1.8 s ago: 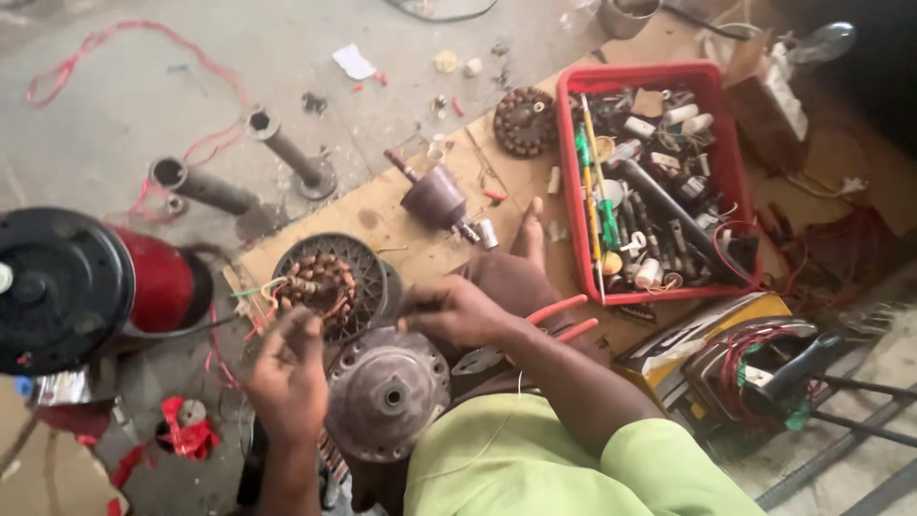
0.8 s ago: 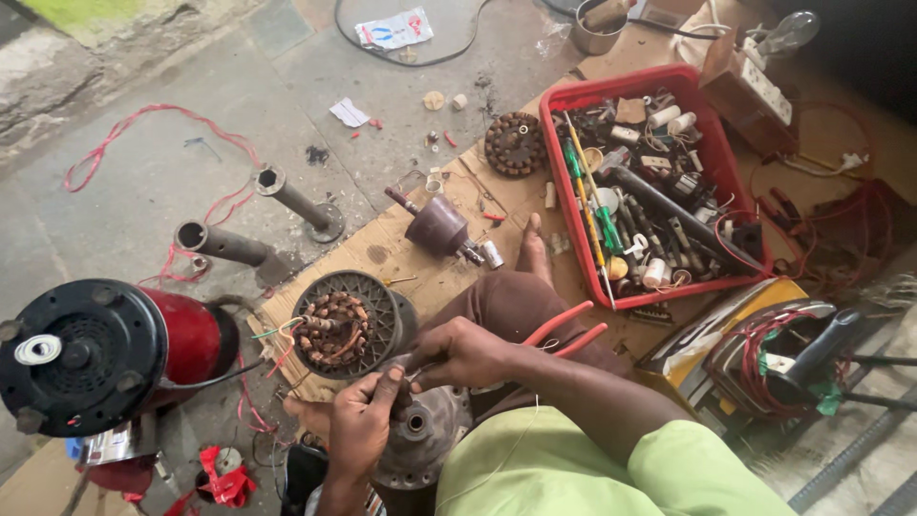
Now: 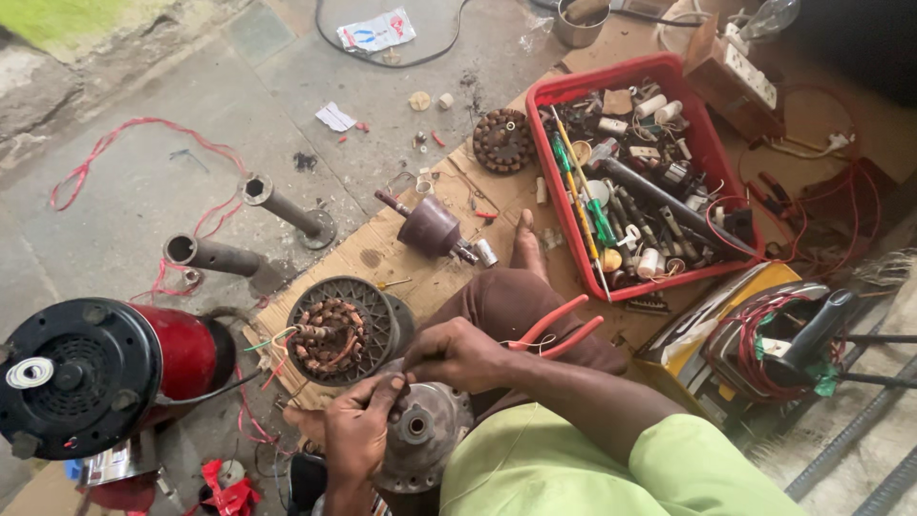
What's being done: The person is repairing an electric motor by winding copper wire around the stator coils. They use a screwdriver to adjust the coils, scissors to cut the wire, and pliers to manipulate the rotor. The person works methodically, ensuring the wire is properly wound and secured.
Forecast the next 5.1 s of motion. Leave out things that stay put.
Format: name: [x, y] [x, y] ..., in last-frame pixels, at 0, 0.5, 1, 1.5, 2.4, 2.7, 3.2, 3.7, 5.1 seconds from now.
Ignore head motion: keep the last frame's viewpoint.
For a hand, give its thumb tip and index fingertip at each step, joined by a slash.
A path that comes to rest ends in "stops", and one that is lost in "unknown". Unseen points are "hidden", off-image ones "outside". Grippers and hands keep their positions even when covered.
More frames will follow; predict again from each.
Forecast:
white binding thread: [533, 347] [530, 345] [506, 398] [505, 413] [488, 355] [498, 353] [469, 357] [471, 356] [455, 450]
left hand: [397, 381]/[404, 375] [393, 385]/[391, 372] [342, 353]/[321, 340] [354, 341]/[344, 339] [337, 352]/[330, 343] [345, 349]/[332, 339] [349, 334]/[339, 331] [338, 336]/[332, 336] [339, 340]/[338, 349]
right hand: [413, 381]/[407, 370] [412, 376]/[409, 366] [424, 327]/[424, 325] [392, 345]/[397, 336] [377, 341]/[377, 333] [382, 342]/[386, 331] [376, 335]/[383, 333] [365, 339]/[371, 336] [369, 347]/[366, 340]

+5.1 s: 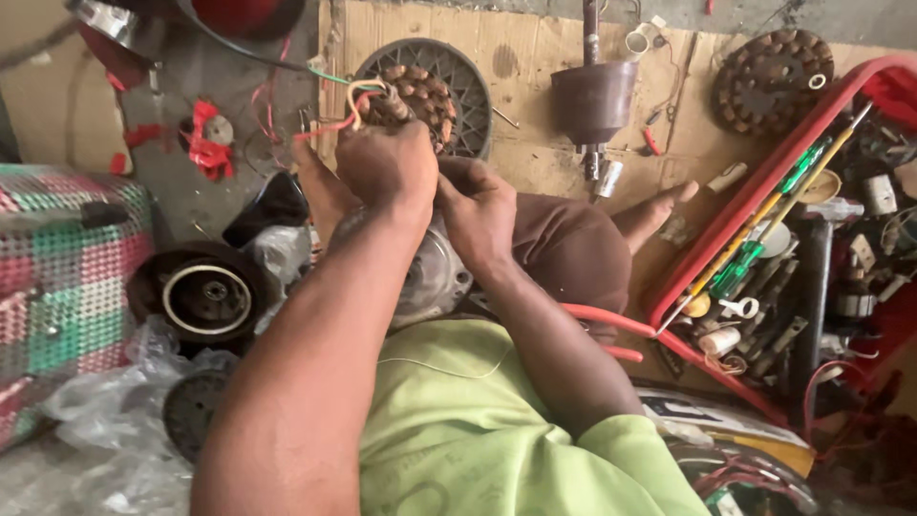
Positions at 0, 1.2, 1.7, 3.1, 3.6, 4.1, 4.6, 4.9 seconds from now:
white binding thread: [430, 361] [495, 239] [495, 239] [481, 330] [445, 291] [430, 281] stops
left hand: [409, 129]/[400, 134] [367, 153]/[375, 163] [363, 143]/[357, 118] [434, 206]/[446, 213] [376, 179]/[391, 176] [413, 198]/[426, 186] [412, 192]/[422, 195] [396, 184]/[405, 181]
right hand: [430, 169]/[433, 158] [505, 86]/[504, 67] [530, 168]/[532, 158] [432, 239]/[434, 223] [485, 215]/[480, 189] [459, 202]/[455, 183] [432, 208]/[428, 188] [431, 191]/[426, 177]

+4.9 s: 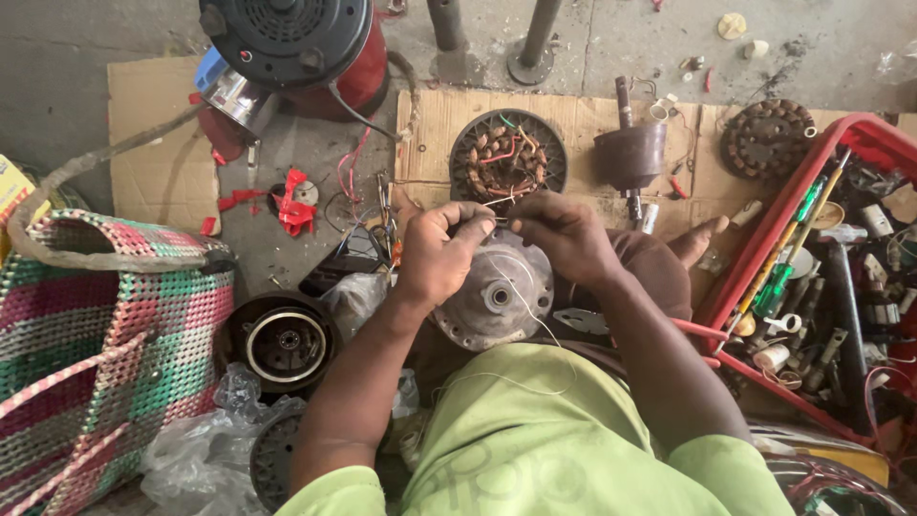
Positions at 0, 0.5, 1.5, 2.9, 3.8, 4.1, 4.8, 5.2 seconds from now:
white binding thread: [524, 301] [515, 296] [512, 302] [509, 298] [509, 297] [508, 291] [511, 296] [504, 286]
left hand: [488, 223]/[493, 221] [494, 216]/[488, 189] [509, 173]/[499, 180] [503, 186]/[497, 188] [500, 185]/[497, 184] [502, 190]/[499, 178] [536, 195]/[535, 224] [496, 219]/[498, 215]
right hand: [516, 228]/[511, 217] [542, 201]/[537, 191] [575, 172]/[573, 166] [538, 221]/[539, 211] [535, 207]/[536, 200] [547, 212]/[549, 205] [551, 221]/[550, 214] [520, 232]/[519, 220]

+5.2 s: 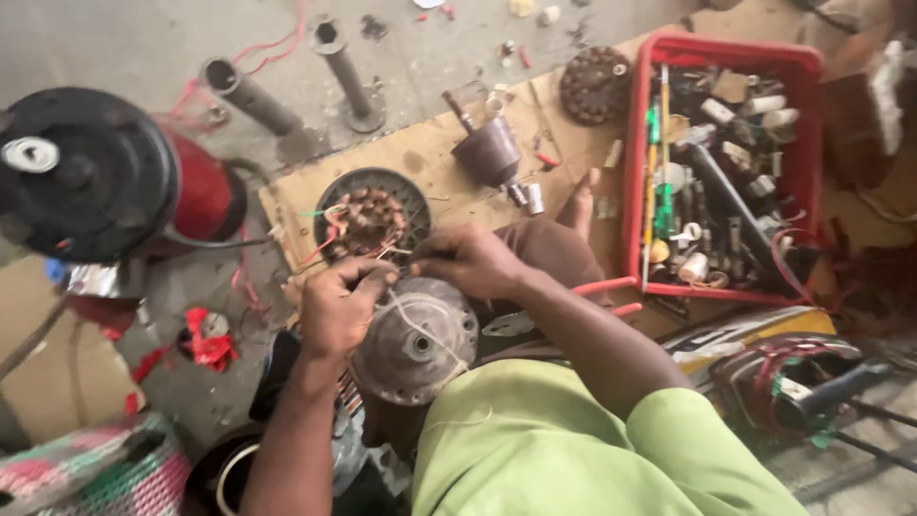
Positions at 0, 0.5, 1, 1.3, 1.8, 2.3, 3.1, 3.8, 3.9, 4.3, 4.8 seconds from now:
left hand: [394, 270]/[395, 265] [399, 254]/[373, 230] [385, 230]/[380, 238] [386, 236]/[382, 240] [387, 250]/[385, 246] [388, 252]/[383, 247] stops
right hand: [421, 271]/[417, 260] [432, 219]/[427, 216] [449, 218]/[449, 214] [445, 224]/[449, 223] [433, 265]/[433, 255] [435, 258]/[436, 250] [432, 257]/[433, 252] [420, 255]/[420, 251] [416, 255]/[418, 250] [416, 250]/[419, 250] [427, 253]/[429, 254]

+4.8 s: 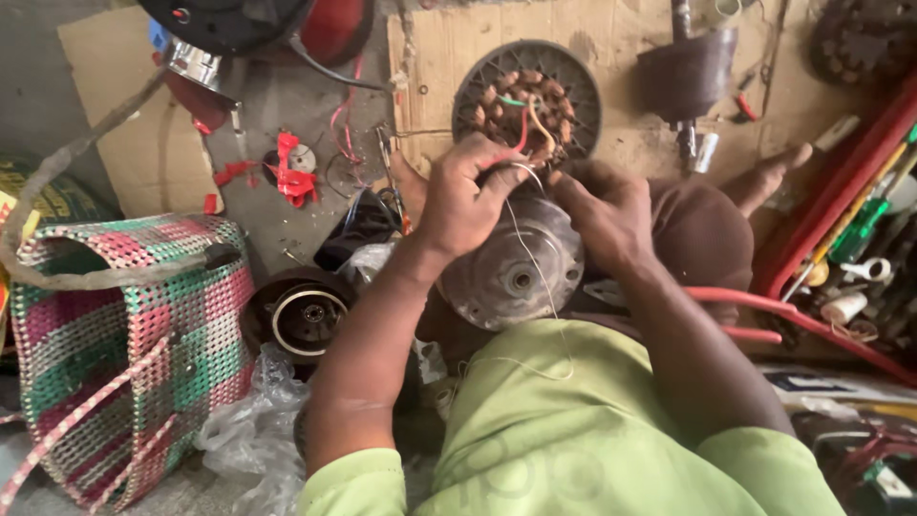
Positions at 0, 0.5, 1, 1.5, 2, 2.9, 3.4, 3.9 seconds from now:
copper-wound stator with coloured leads: [523, 120] [533, 127] [535, 137] [522, 114] stops
left hand: [524, 169]/[519, 159] [531, 186]/[528, 173] [530, 192]/[530, 174] [542, 200]/[537, 166] [502, 220]/[510, 202] [520, 157]/[527, 161] [519, 167]/[515, 132] [517, 158]/[514, 158]
right hand: [555, 178]/[554, 179] [567, 197]/[564, 193] [576, 206]/[575, 215] [692, 182]/[676, 173] [562, 167]/[556, 152] [535, 174]/[529, 153] [565, 140]/[558, 130] [569, 138]/[564, 128]

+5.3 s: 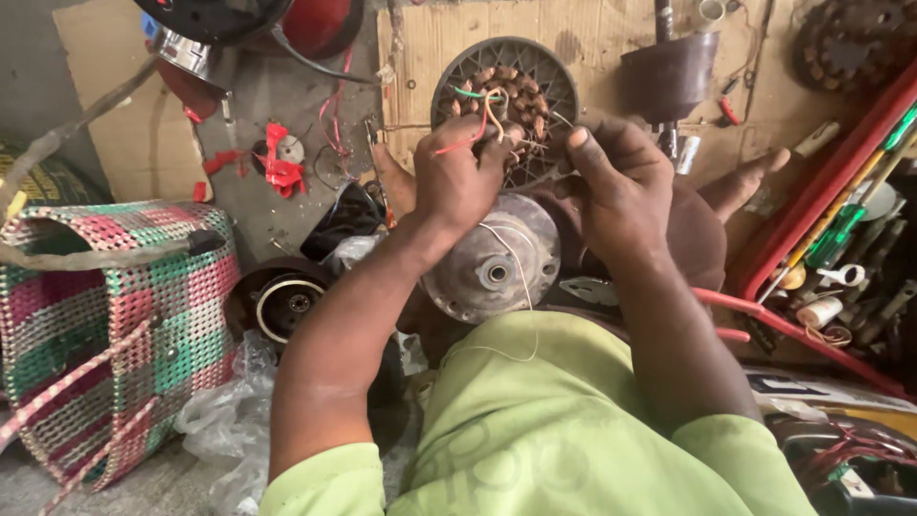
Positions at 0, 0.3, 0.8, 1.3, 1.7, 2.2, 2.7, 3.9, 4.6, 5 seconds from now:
copper-wound stator with coloured leads: [499, 112] [498, 111] [499, 113] [499, 115] [500, 114] [500, 110] [483, 117] [466, 113] stops
white binding thread: [521, 275] [521, 276] [521, 279] [521, 279] [523, 278] [521, 270] [509, 261] [498, 259] stops
left hand: [510, 137]/[487, 139] [506, 138]/[487, 145] [505, 151]/[488, 153] [504, 152]/[486, 156] [501, 160]/[499, 149] [519, 153]/[509, 202] [482, 174]/[482, 169] [456, 172]/[459, 162] [459, 175]/[462, 160] [450, 166]/[457, 163]
right hand: [577, 137]/[574, 132] [557, 176]/[556, 174] [535, 186]/[536, 183] [528, 178]/[530, 172] [547, 178]/[548, 170] [559, 177]/[557, 170] [512, 185]/[515, 167] [494, 176]/[495, 159] stops

